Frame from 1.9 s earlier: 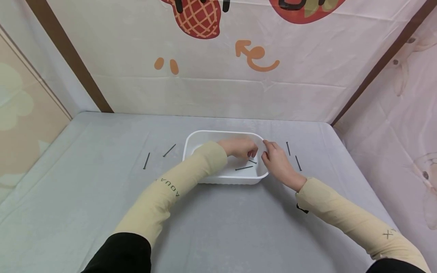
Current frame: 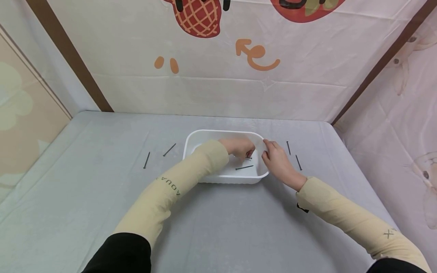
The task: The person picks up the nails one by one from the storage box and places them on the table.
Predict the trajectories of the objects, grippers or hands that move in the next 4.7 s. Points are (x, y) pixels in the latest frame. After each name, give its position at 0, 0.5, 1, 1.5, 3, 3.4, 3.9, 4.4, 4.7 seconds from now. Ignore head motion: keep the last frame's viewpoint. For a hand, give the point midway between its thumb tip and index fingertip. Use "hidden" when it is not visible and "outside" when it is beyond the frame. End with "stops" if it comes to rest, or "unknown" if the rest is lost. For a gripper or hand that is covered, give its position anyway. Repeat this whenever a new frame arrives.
dark metal nail: (244, 157) (244, 154) (243, 150) (243, 147) (239, 140) (236, 138) (230, 132) (226, 128) (222, 128)
left hand: (235, 157) (234, 156) (233, 151) (234, 147) (229, 141) (227, 139) (221, 134) (217, 130) (213, 130)

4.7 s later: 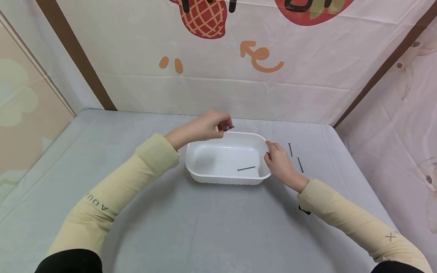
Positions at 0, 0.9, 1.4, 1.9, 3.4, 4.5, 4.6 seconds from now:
dark metal nail: (226, 129) (211, 125) (201, 121) (191, 119) (165, 124) (161, 136) (161, 137)
left hand: (217, 130) (202, 127) (193, 122) (183, 119) (157, 124) (151, 134) (152, 136)

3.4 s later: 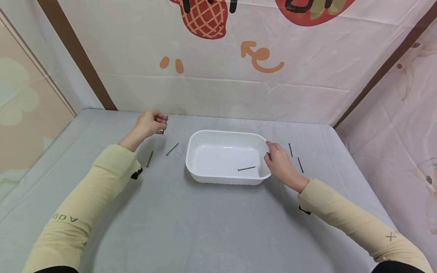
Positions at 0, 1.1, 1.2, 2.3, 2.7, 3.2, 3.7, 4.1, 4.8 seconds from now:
dark metal nail: (165, 124) (161, 136) (161, 137) (162, 142) stops
left hand: (157, 123) (152, 134) (152, 136) (152, 140) (153, 135) (156, 132) (160, 130) (165, 128) (176, 128)

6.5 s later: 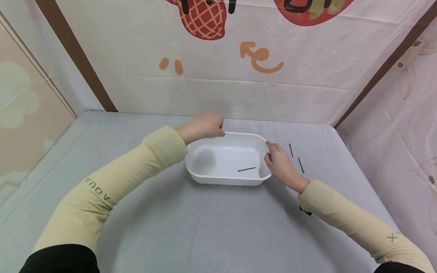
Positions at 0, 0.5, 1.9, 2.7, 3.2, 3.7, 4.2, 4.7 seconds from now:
left hand: (212, 133) (222, 136) (237, 154) (242, 162) (242, 164) (242, 167) (240, 167) (238, 166)

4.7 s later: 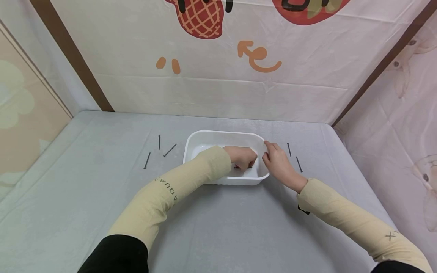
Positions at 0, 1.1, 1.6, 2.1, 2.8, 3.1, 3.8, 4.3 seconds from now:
dark metal nail: (243, 167) (242, 159) (241, 156) (242, 153) (241, 151) (239, 148) (235, 146) (231, 145)
left hand: (236, 166) (236, 160) (236, 156) (235, 153) (233, 151) (231, 148) (226, 146) (221, 145)

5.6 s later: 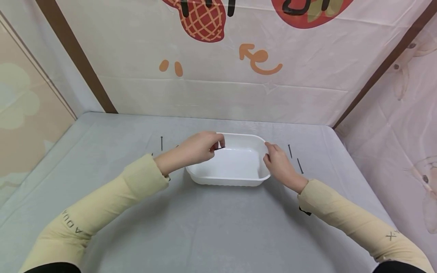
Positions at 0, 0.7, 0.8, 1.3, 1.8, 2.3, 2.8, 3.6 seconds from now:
dark metal nail: (216, 149) (205, 147) (204, 147) (195, 146) (187, 147) (179, 154) (174, 160) hidden
left hand: (208, 149) (196, 147) (195, 147) (186, 146) (178, 146) (172, 153) (168, 156) unknown

